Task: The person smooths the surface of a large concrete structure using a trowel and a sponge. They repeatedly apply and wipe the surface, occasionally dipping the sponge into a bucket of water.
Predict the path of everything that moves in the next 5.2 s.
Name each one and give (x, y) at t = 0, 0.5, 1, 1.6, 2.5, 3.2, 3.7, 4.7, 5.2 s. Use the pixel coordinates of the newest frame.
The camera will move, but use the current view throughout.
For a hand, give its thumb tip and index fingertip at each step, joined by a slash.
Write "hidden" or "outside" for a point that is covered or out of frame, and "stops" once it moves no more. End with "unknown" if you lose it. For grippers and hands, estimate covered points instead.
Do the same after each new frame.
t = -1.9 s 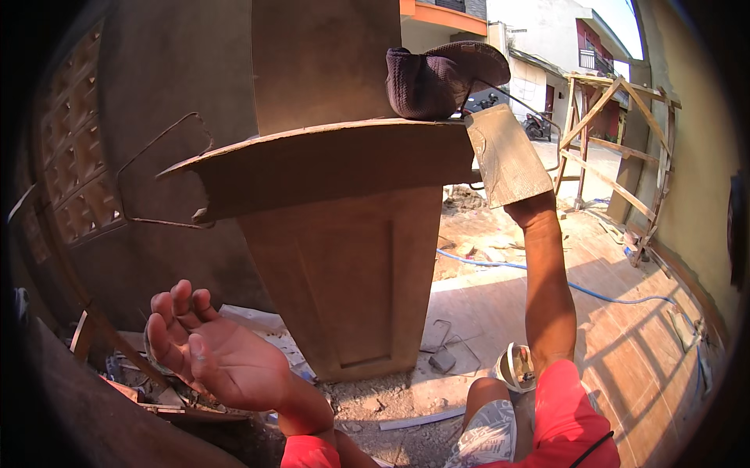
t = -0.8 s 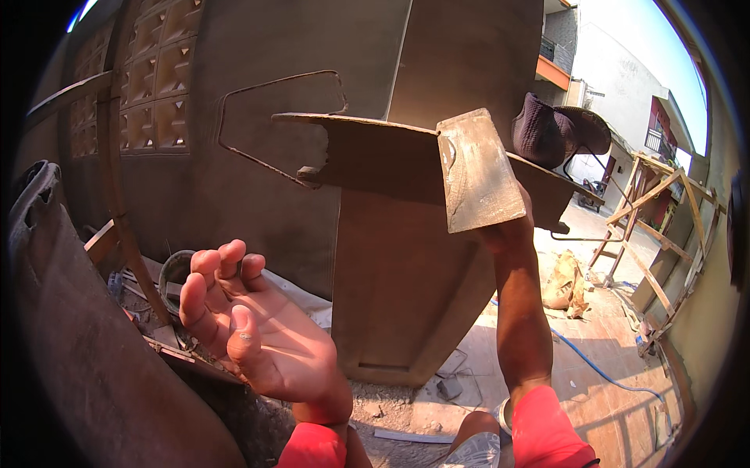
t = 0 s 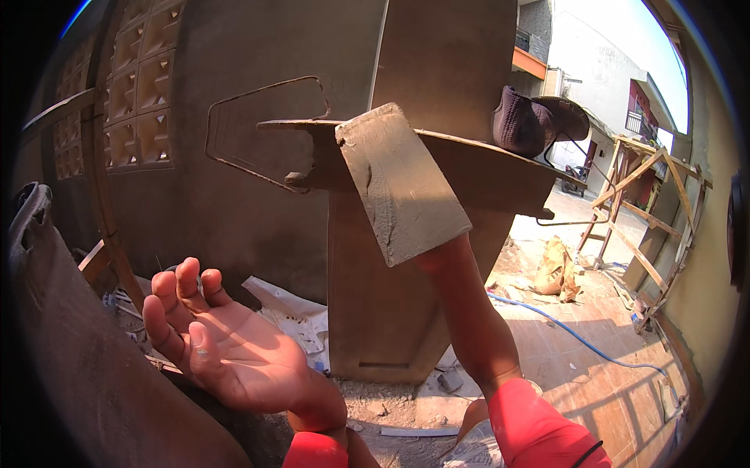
rectangular plastering trowel with wooden handle: (401, 185) (565, 264) (555, 251) (540, 227) (522, 227) (534, 245) (477, 221) (459, 220) (467, 196)
left hand: (195, 339)/(143, 293) (367, 285)/(336, 230) (437, 248)/(434, 214) (442, 231)/(436, 213) (452, 231)/(447, 209) (445, 233)/(439, 212) (417, 238)/(397, 202) (378, 305)/(357, 235) (217, 396)/(174, 356)
right hand: (422, 197)/(408, 175) (580, 278)/(574, 254) (570, 265)/(557, 239) (530, 240)/(554, 223) (512, 239)/(530, 220) (537, 253)/(550, 237) (474, 249)/(481, 224) (468, 236)/(477, 204) (476, 199)/(488, 177)

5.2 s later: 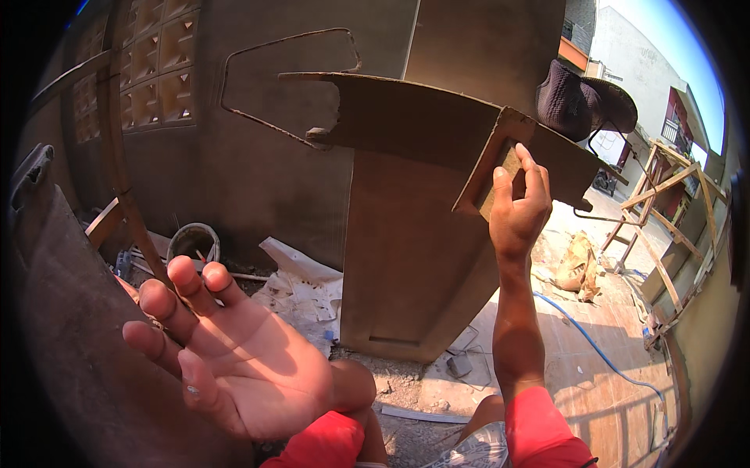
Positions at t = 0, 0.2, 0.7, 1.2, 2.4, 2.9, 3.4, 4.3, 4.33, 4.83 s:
rectangular plastering trowel with wooden handle: (495, 166) (391, 127) (466, 182) (569, 198) (493, 202) (547, 190) (514, 167) (551, 53) (560, 70) (528, 158)
left hand: (184, 377)/(136, 331) (149, 397)/(104, 355) (148, 395)/(100, 356) (190, 415)/(128, 371) (185, 416)/(121, 375) (296, 323)/(243, 260) (265, 321)/(202, 255) (234, 344)/(168, 287) (234, 342)/(169, 286) (234, 351)/(166, 292)
right hand: (504, 171)/(519, 148) (390, 139)/(405, 105) (493, 183)/(485, 146) (582, 193)/(593, 174) (518, 209)/(505, 169) (560, 209)/(572, 163) (524, 173)/(533, 125) (560, 43)/(574, 16) (568, 70)/(583, 43) (534, 170)/(561, 147)

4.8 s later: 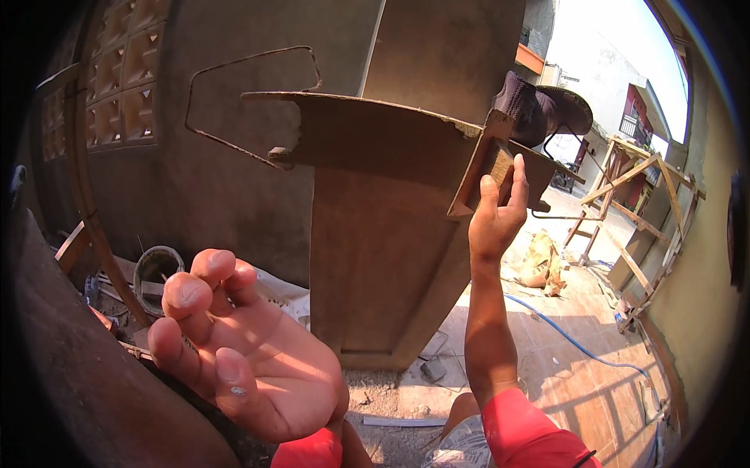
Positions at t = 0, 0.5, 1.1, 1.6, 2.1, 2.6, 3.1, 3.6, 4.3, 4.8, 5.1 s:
rectangular plastering trowel with wooden handle: (485, 167) (414, 176) (472, 152) (521, 181) (467, 178) (434, 148) (391, 177) (540, 189) (459, 147) (342, 119) (482, 150)
left hand: (225, 376)/(156, 325) (199, 392)/(135, 350) (234, 372)/(172, 328) (234, 381)/(168, 340) (241, 402)/(172, 365) (242, 398)/(158, 352) (180, 409)/(122, 372) (310, 379)/(263, 336) (221, 402)/(140, 368) (174, 416)/(99, 382) (167, 405)/(101, 370)
right hand: (491, 178)/(518, 154) (435, 188)/(431, 147) (460, 178)/(479, 155) (521, 195)/(539, 179) (468, 200)/(488, 174) (427, 171)/(447, 147) (415, 184)/(430, 140) (529, 206)/(543, 183) (452, 165)/(460, 141) (378, 102)/(357, 103) (510, 157)/(492, 131)

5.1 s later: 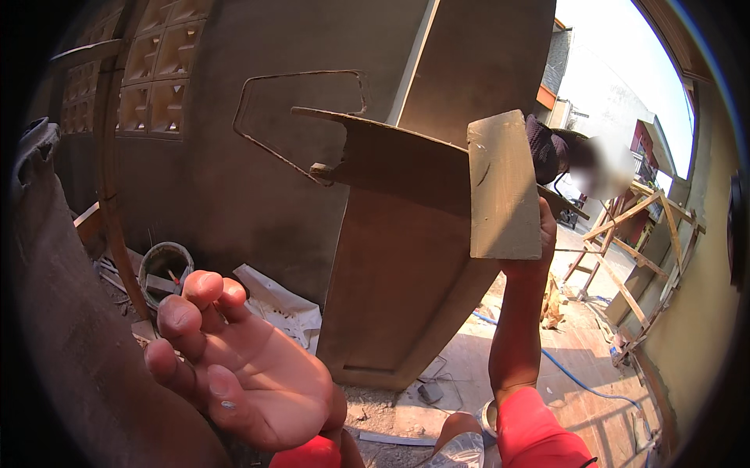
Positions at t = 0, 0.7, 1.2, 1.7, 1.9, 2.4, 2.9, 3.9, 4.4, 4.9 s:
rectangular plastering trowel with wooden handle: (504, 187) (500, 212) (468, 130) (543, 198) (521, 212) (378, 190) (535, 234) (411, 184) (510, 206) (308, 184)
left hand: (217, 394)/(156, 352) (340, 352)/(305, 298) (270, 380)/(216, 338) (283, 387)/(234, 350) (299, 394)/(201, 351) (289, 388)/(252, 343) (312, 366)/(288, 321) (372, 361)/(370, 312) (372, 395)/(341, 357) (265, 434)/(201, 396)
right hand: (527, 194)/(514, 171) (512, 219)/(523, 191) (475, 129)/(483, 103) (554, 211)/(574, 183) (527, 223)/(544, 203) (405, 205)/(425, 166) (537, 245)/(553, 226) (427, 218)/(446, 188) (509, 218)/(529, 203) (340, 209)/(356, 172)

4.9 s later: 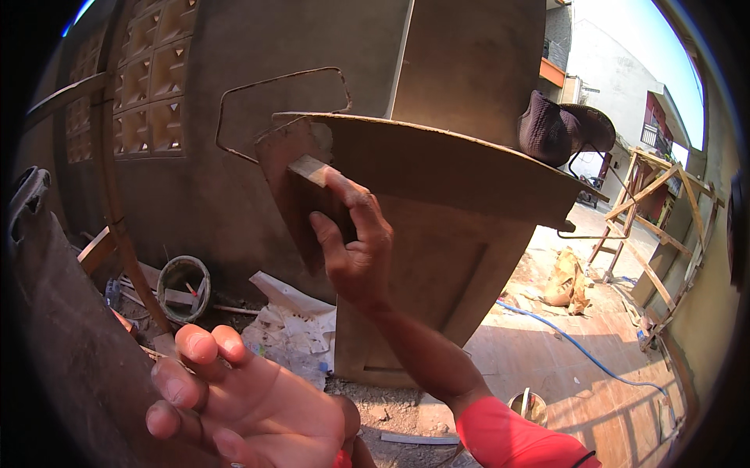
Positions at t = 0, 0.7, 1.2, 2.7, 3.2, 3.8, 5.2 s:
rectangular plastering trowel with wooden handle: (301, 193) (551, 258) (567, 277) (421, 203) (530, 209) (366, 222) (408, 259)
left hand: (237, 447)/(169, 409) (265, 415)/(204, 376) (270, 402)/(235, 367) (338, 423)/(325, 388) (321, 426)/(269, 391) (222, 446)/(140, 396) outside/(125, 435)
right hand: (337, 216)/(349, 176) (553, 269)/(564, 242) (574, 295)/(569, 274) (445, 235)/(474, 201) (527, 220)/(549, 200) (385, 248)/(398, 205) (418, 263)/(418, 241)

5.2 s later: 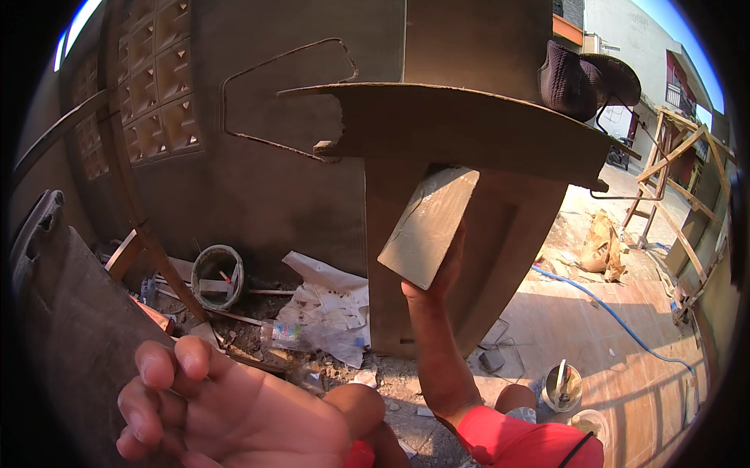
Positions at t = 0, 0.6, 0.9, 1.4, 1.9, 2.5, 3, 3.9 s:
rectangular plastering trowel with wooden handle: (429, 226) (380, 231) (507, 252) (563, 215) (579, 209) (571, 187) (439, 133) (590, 267)
left hand: outside/(124, 432) outside/(117, 448) (188, 455)/(114, 401) (309, 422)/(282, 402) (325, 417)/(302, 395) (317, 429)/(278, 406) (267, 451)/(199, 413) (417, 353)/(427, 299)
right hand: (439, 229)/(438, 206) (403, 248)/(389, 220) (527, 264)/(527, 233) (557, 230)/(584, 208) (575, 227)/(599, 212) (567, 203)/(592, 187) (433, 159)/(466, 127) (601, 282)/(594, 261)

